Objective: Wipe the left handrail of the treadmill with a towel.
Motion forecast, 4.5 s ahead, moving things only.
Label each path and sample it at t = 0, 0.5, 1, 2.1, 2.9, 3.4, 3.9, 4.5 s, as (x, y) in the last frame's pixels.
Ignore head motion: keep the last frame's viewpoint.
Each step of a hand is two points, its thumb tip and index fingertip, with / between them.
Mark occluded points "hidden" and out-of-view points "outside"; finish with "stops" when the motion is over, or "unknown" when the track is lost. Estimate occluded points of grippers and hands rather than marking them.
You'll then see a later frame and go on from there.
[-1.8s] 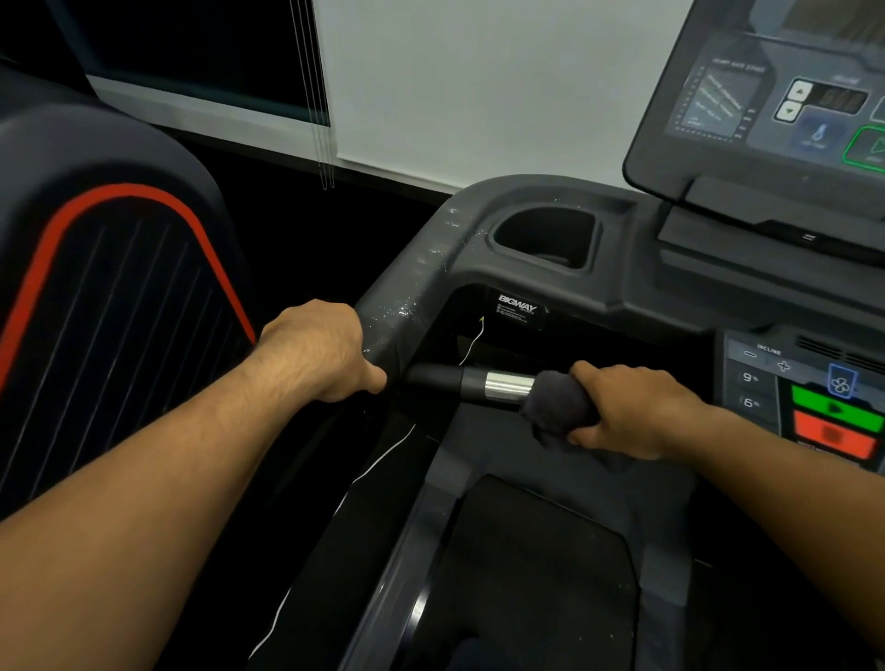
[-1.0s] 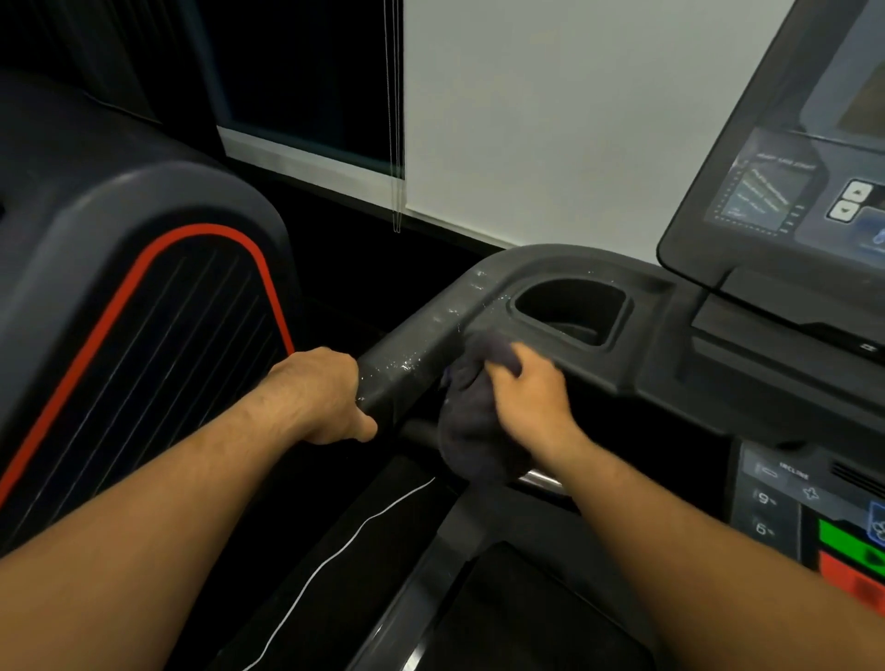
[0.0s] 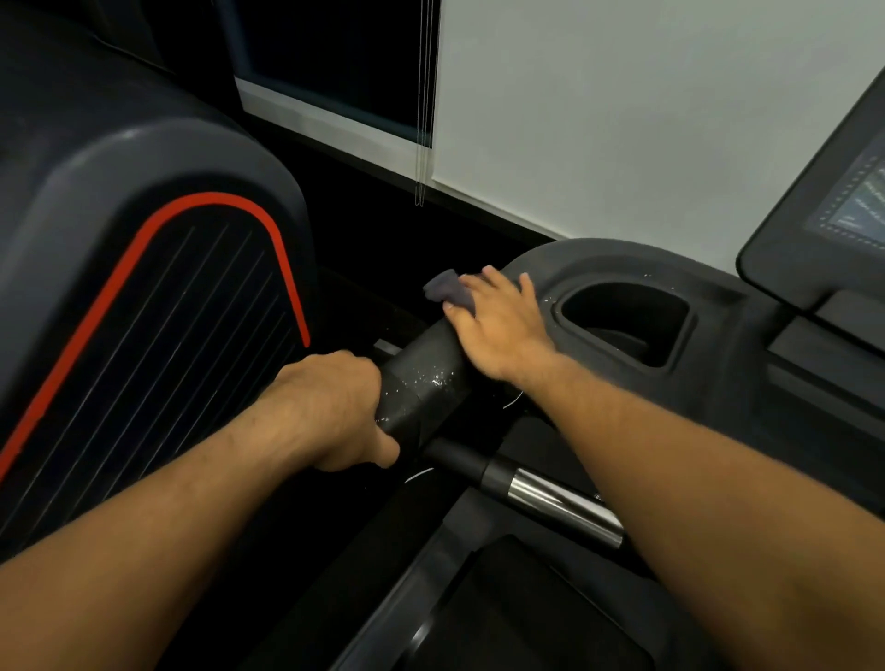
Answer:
dark gray towel: (451, 291) (446, 296) (437, 331) (417, 344) (442, 320) (379, 414) (443, 274) (378, 377)
left hand: (401, 451)/(365, 399) (401, 451)/(364, 398) (353, 418)/(353, 403) (292, 343)/(316, 363) (257, 345)/(287, 359) (294, 333)/(325, 347) (317, 270)/(349, 288) (315, 324)/(337, 352)
right hand: (451, 299)/(458, 277) (441, 312)/(440, 294) (431, 346)/(453, 305) (426, 370)/(443, 329) (433, 345)/(435, 317) (395, 365)/(383, 360) (409, 325)/(409, 315) (331, 411)/(340, 367)

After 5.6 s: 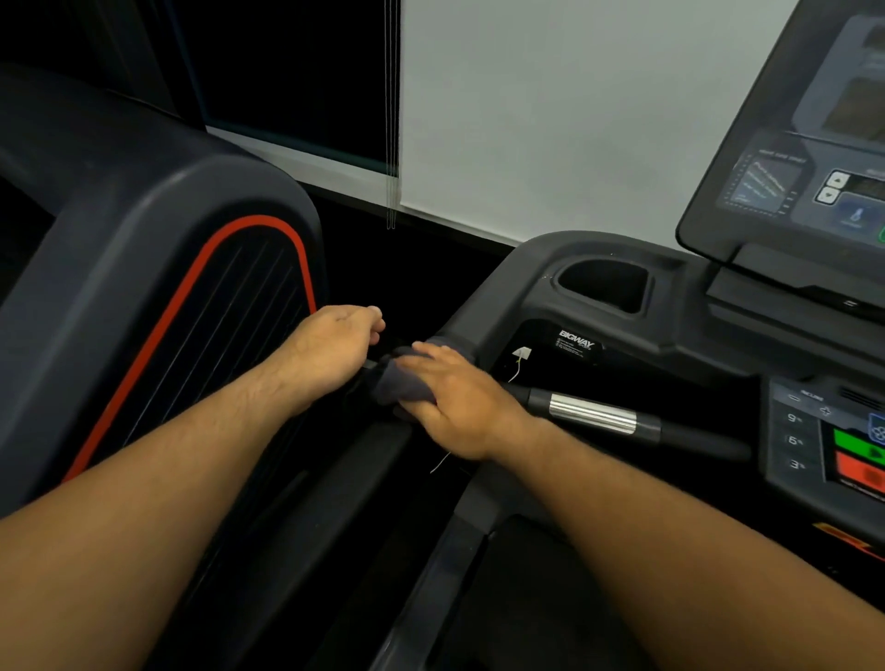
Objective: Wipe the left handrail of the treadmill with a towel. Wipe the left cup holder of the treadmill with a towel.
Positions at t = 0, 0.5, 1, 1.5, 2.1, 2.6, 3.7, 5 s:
dark gray towel: (402, 380) (374, 434) (468, 313) (578, 244) (603, 236) (565, 243) (635, 280) (572, 287)
left hand: (374, 305)/(391, 325) (386, 307)/(402, 327) (437, 288)/(446, 314) (510, 244)/(509, 270) (508, 243)/(513, 256) (532, 215)/(536, 234) (553, 238)/(546, 257) (556, 247)/(560, 242)
right hand: (400, 396)/(386, 379) (379, 467)/(362, 422) (484, 314)/(472, 297) (553, 262)/(551, 250) (593, 247)/(610, 237) (570, 253)/(569, 230) (642, 285)/(648, 269) (574, 302)/(568, 307)

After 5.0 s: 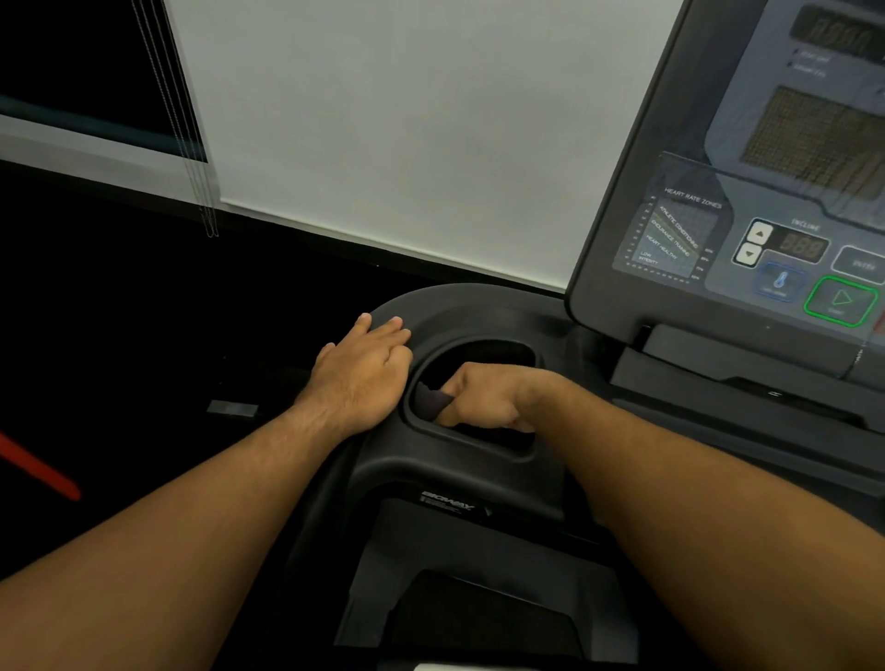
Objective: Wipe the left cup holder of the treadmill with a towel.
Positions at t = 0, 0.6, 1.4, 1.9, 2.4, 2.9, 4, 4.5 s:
dark gray towel: (431, 403) (447, 402) (424, 397) (487, 424) (436, 409) (461, 448) (384, 427) (409, 337)
left hand: (399, 343)/(408, 321) (394, 339)/(409, 323) (404, 343)/(414, 326) (400, 345)/(411, 326) (399, 341)/(412, 325) (397, 340)/(414, 326) (360, 325)/(403, 324) (359, 322)/(397, 316)
right hand: (437, 430)/(431, 436) (487, 394)/(482, 399) (425, 421)/(413, 428) (489, 397)/(481, 396) (457, 420)/(450, 428) (529, 486)/(482, 467) (404, 451)/(396, 446) (412, 351)/(420, 347)

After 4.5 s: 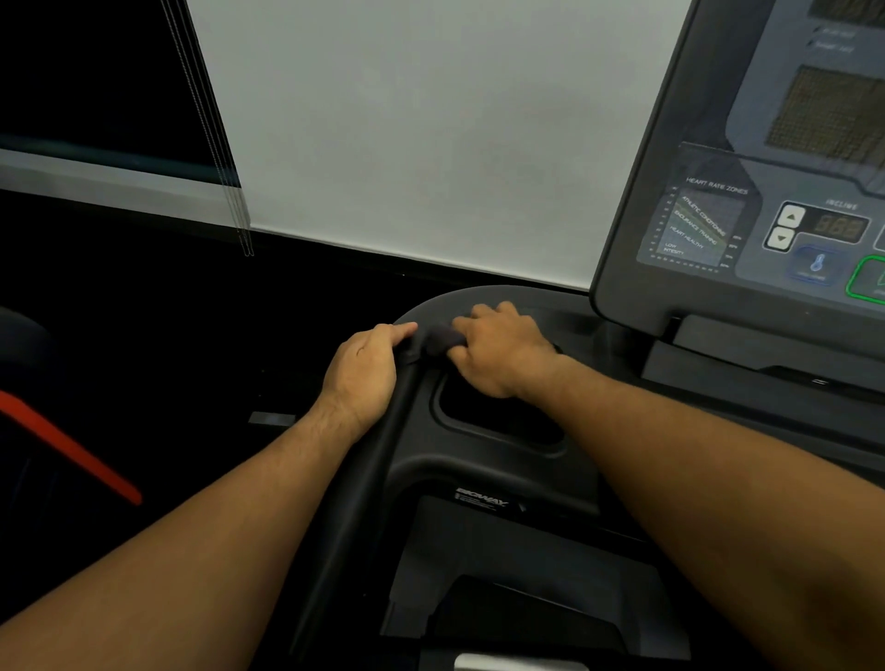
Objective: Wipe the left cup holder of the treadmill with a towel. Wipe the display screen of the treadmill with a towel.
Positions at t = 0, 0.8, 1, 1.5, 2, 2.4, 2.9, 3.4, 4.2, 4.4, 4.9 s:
dark gray towel: (437, 340) (520, 378) (626, 390) (813, 412) outside (862, 379) outside outside outside outside outside
left hand: (389, 327)/(424, 320) (475, 329)/(480, 312) (661, 364)/(626, 297) (841, 312)/(820, 334) outside (816, 253)/(818, 269) outside outside outside outside outside
right hand: (441, 353)/(448, 350) (526, 364)/(533, 388) (624, 345)/(614, 361) (843, 439)/(831, 370) outside outside outside outside outside outside outside

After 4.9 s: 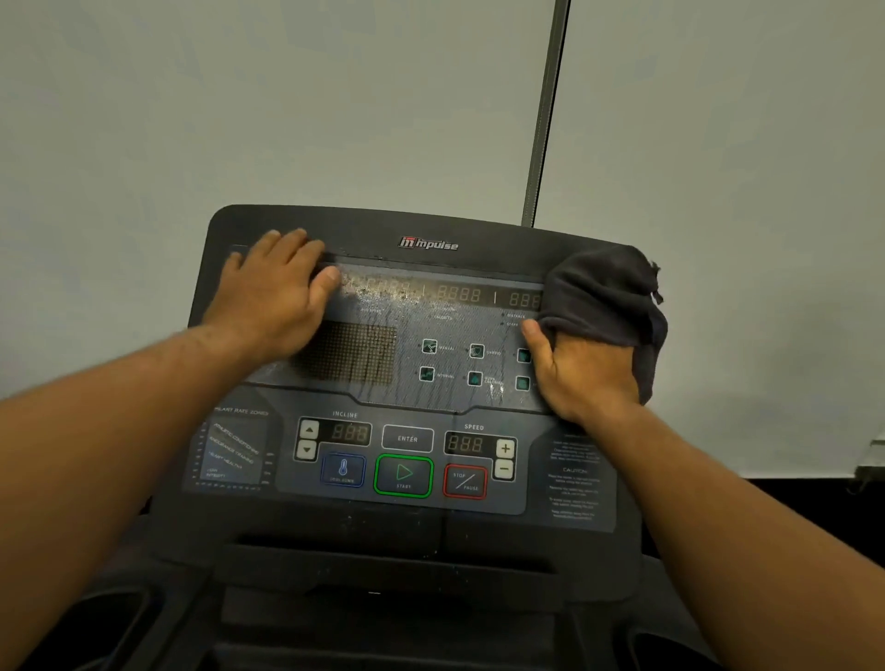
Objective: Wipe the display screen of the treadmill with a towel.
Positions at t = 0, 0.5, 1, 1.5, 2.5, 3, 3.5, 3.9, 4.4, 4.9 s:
dark gray towel: (604, 300) (598, 284) (579, 283) (563, 279) (548, 383) (532, 404) (517, 420) (537, 302) (577, 455) (462, 496)
left hand: (329, 269)/(318, 247) (387, 236)/(376, 206) (384, 240)/(372, 215) (385, 238)/(375, 213) (389, 238)/(377, 223) (386, 238)/(376, 216) (383, 236)/(375, 211) (382, 236)/(376, 212) (376, 236)/(376, 216) (378, 227)/(370, 247)
right hand: (528, 323)/(553, 314) (526, 305)/(552, 277) (511, 302)/(526, 275) (500, 300)/(509, 262) (478, 385)/(490, 338) (466, 428)/(475, 368) (451, 445)/(459, 403) (462, 318)/(484, 273) (541, 503)/(523, 459) (455, 569)/(425, 520)

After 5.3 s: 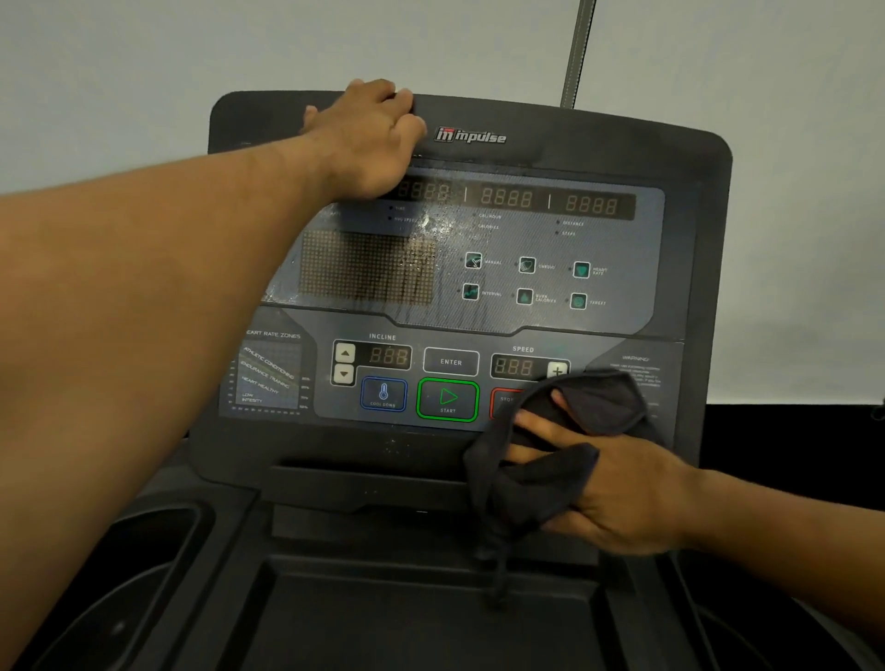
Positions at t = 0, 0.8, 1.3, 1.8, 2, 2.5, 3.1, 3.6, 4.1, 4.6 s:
dark gray towel: (550, 454) (556, 518) (350, 489) (403, 500) (523, 509) (327, 473) (589, 476) (575, 229) (571, 308) (523, 283)
left hand: (413, 117)/(404, 144) (409, 125)/(406, 118) (411, 126)/(406, 115) (405, 121)/(406, 117) (404, 120)/(403, 123) (405, 118)/(402, 131) (405, 114)/(400, 138) (405, 114)/(405, 115) (404, 115)/(407, 127) (397, 112)/(402, 109)
right hand: (521, 510)/(481, 450) (555, 564)/(527, 479) (295, 555)/(294, 468) (421, 541)/(408, 469) (545, 540)/(524, 475) (285, 525)/(281, 465) (588, 490)/(562, 434) (547, 230)/(549, 175) (529, 320)/(531, 279) (494, 320)/(499, 278)

